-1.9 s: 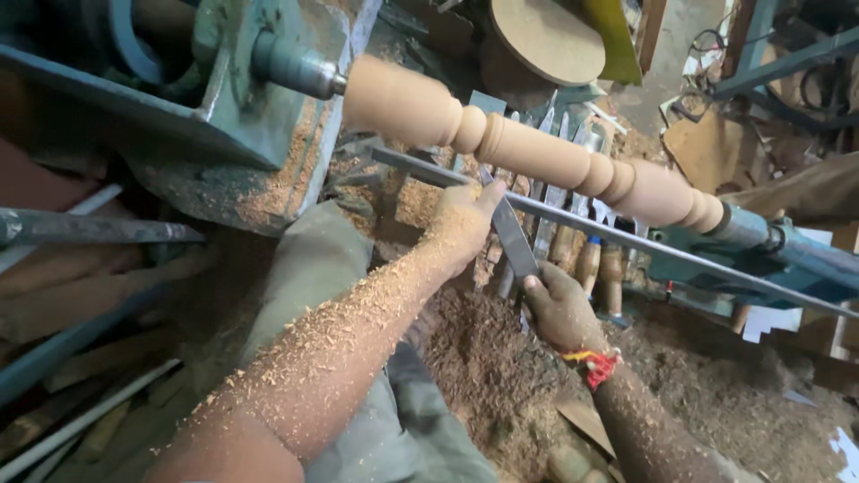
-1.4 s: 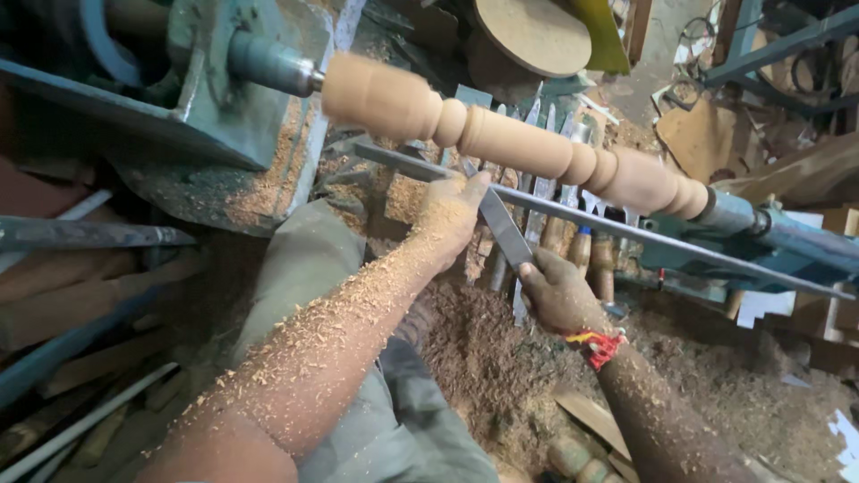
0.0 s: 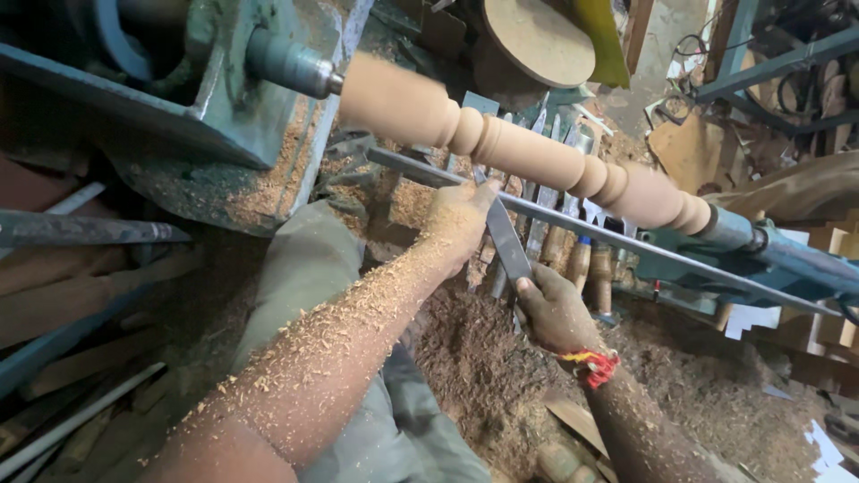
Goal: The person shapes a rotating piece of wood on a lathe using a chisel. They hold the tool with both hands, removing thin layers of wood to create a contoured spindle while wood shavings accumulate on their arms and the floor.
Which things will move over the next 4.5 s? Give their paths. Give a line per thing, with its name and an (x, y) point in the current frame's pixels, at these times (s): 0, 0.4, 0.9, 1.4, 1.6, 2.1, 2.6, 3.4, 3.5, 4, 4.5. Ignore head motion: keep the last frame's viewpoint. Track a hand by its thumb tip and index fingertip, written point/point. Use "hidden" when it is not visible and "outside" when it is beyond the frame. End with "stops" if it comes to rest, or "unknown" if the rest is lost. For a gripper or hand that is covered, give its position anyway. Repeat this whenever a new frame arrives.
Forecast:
short flat steel chisel: (506, 240) (504, 238) (499, 246) (497, 243) (495, 241) (490, 248) (485, 248) (476, 249) (474, 251) (505, 296) (516, 313)
left hand: (494, 183)/(493, 205) (495, 183)/(491, 208) (496, 186)/(491, 211) (496, 185)/(486, 208) (491, 184)/(486, 206) (494, 186)/(486, 210) (492, 186)/(484, 211) (490, 184)/(485, 210) (487, 186)/(486, 212) (518, 226)/(513, 256) (528, 249)/(513, 274)
right hand: (518, 281)/(507, 282) (514, 281)/(507, 290) (504, 289)/(500, 303) (502, 286)/(498, 298) (500, 285)/(496, 299) (488, 292)/(482, 297) (483, 293)/(477, 299) (469, 292)/(466, 304) (467, 294)/(463, 304) (496, 339)/(502, 322) (511, 361)/(519, 340)

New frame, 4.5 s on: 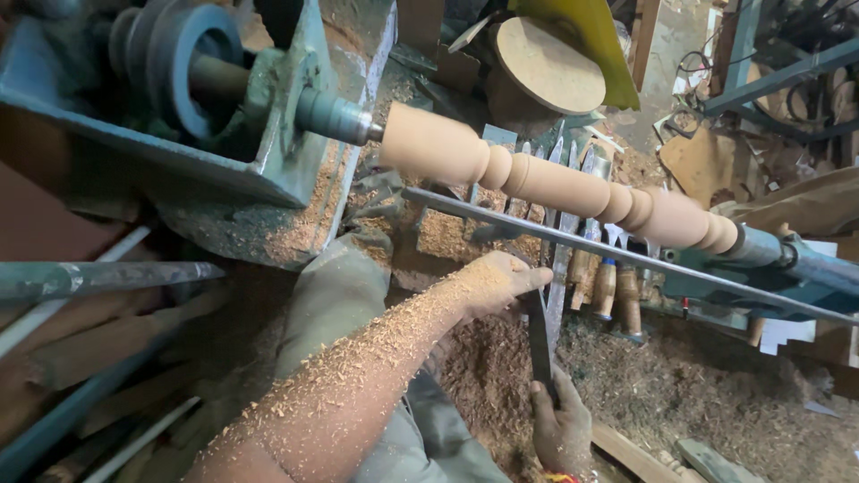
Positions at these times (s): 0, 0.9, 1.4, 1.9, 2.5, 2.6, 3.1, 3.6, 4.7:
short flat steel chisel: (538, 338) (503, 331) (544, 349) (559, 302) (583, 265) (582, 267) (594, 270) stops
long flat steel chisel: (562, 255) (562, 255) (562, 255) (562, 255) (562, 255) (562, 255) (562, 255) (562, 265) (539, 375)
left hand: (547, 276)/(533, 300) (511, 260)/(512, 279) (519, 272)/(504, 293) (526, 279)/(502, 297) (526, 280)/(503, 295) (527, 281)/(506, 293) (530, 280)/(507, 297) (531, 287)/(509, 299) (531, 284)/(540, 291)
right hand: (536, 387)/(542, 365) (504, 379)/(495, 373) (540, 397)/(538, 384) (558, 340)/(562, 321) (578, 274)/(588, 271) (581, 276)/(590, 272) (545, 307)/(569, 284) (539, 321)/(565, 296) (520, 470)/(544, 420)

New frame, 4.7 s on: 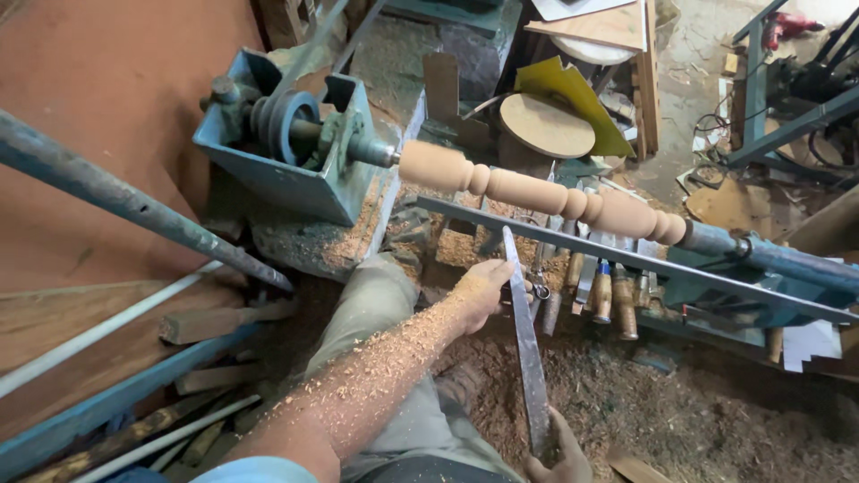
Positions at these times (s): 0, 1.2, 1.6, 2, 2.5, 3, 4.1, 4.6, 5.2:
long flat steel chisel: (528, 346) (490, 339) (501, 341) (508, 340) (500, 332) (479, 323) (521, 328) (526, 330) (489, 327)
left hand: (509, 265)/(521, 274) (494, 212)/(506, 236) (490, 212)/(503, 236) (491, 212)/(504, 236) (494, 211)/(507, 237) (506, 219)/(513, 243) (496, 209)/(509, 236) (494, 208)/(510, 235) (501, 209)/(511, 241)
right hand: (529, 455)/(550, 409) (488, 401)/(479, 419) (507, 406)/(501, 419) (519, 406)/(512, 419) (506, 408)/(500, 418) (454, 404)/(438, 410) (527, 402)/(525, 419) (538, 400)/(535, 416) (473, 404)/(464, 414)

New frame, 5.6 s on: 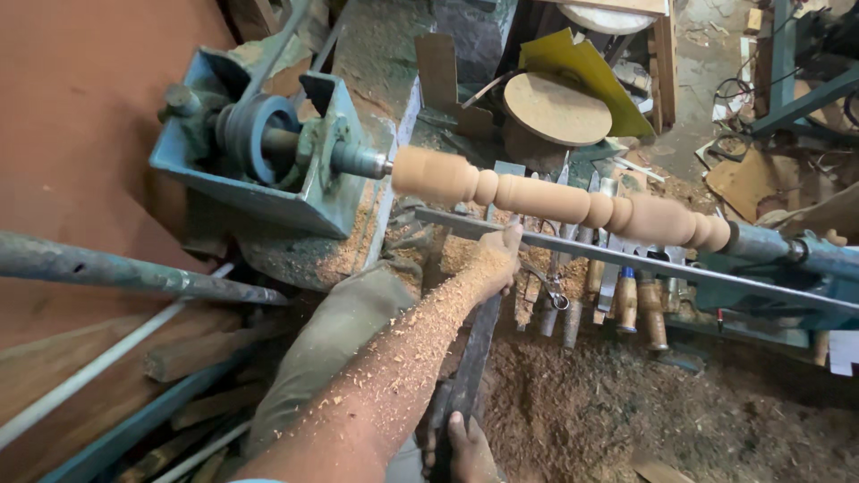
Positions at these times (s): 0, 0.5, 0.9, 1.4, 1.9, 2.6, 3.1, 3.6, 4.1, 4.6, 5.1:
long flat steel chisel: (478, 346) (503, 351) (537, 349) (551, 348) (549, 350) (490, 348) (488, 352) (496, 351) (516, 354) (544, 348) (513, 347)
right hand: (455, 410)/(439, 421) (497, 425)/(489, 432) (549, 420)/(548, 437) (567, 416)/(569, 436) (566, 418)/(568, 438) (479, 419)/(468, 428) (468, 418)/(456, 427) (481, 421)/(473, 431) (511, 425)/(503, 436) (559, 419)/(557, 438) (509, 418)/(501, 428)

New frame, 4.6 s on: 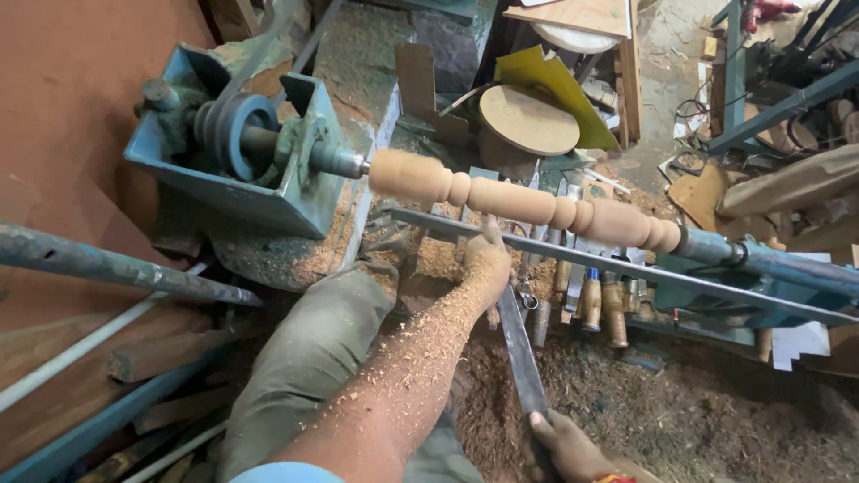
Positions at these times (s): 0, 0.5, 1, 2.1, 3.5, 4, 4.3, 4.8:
long flat steel chisel: (518, 347) (488, 347) (456, 346) (510, 348) (472, 349) (498, 351) (511, 348) (533, 343)
right hand: (532, 416)/(530, 434) (485, 417)/(477, 428) (431, 413)/(416, 425) (518, 417)/(514, 429) (454, 420)/(442, 425) (497, 423)/(493, 439) (518, 417)/(518, 438) (553, 404)/(558, 428)

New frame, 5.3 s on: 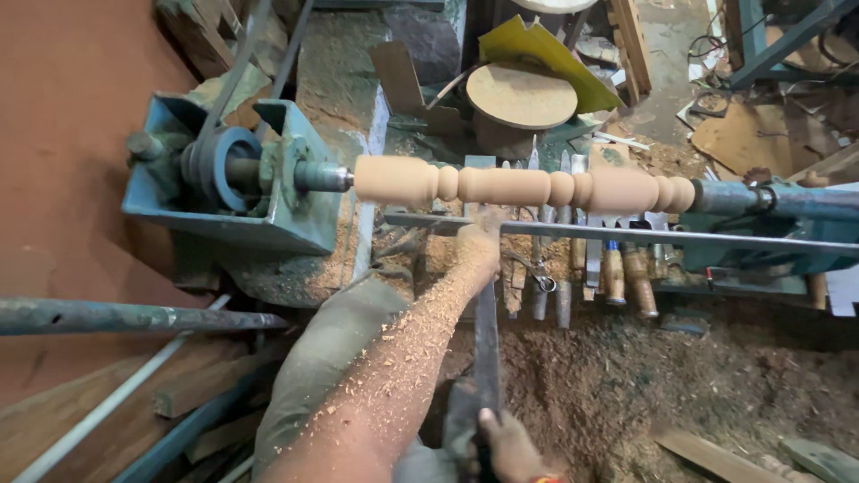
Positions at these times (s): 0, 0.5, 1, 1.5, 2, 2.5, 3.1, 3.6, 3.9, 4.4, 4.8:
long flat steel chisel: (487, 338) (482, 336) (513, 337) (535, 332) (545, 327) (537, 331) (480, 335) (477, 335) (494, 336) (520, 335) (534, 332)
left hand: (496, 210)/(493, 235) (509, 213)/(502, 222) (508, 210)/(503, 234) (512, 200)/(461, 199) (511, 199)/(463, 204) (512, 199)/(474, 210) (525, 225)/(487, 226) (529, 229)/(495, 230) (525, 221)/(498, 245) (519, 212)/(500, 233) (516, 207)/(496, 228)
right hand: (483, 411)/(476, 423) (473, 411)/(465, 420) (524, 406)/(528, 429) (560, 393)/(568, 415) (576, 385)/(585, 408) (563, 390)/(568, 410) (471, 410)/(461, 418) (465, 408)/(453, 418) (494, 410)/(488, 421) (539, 400)/(542, 419) (559, 393)/(564, 416)

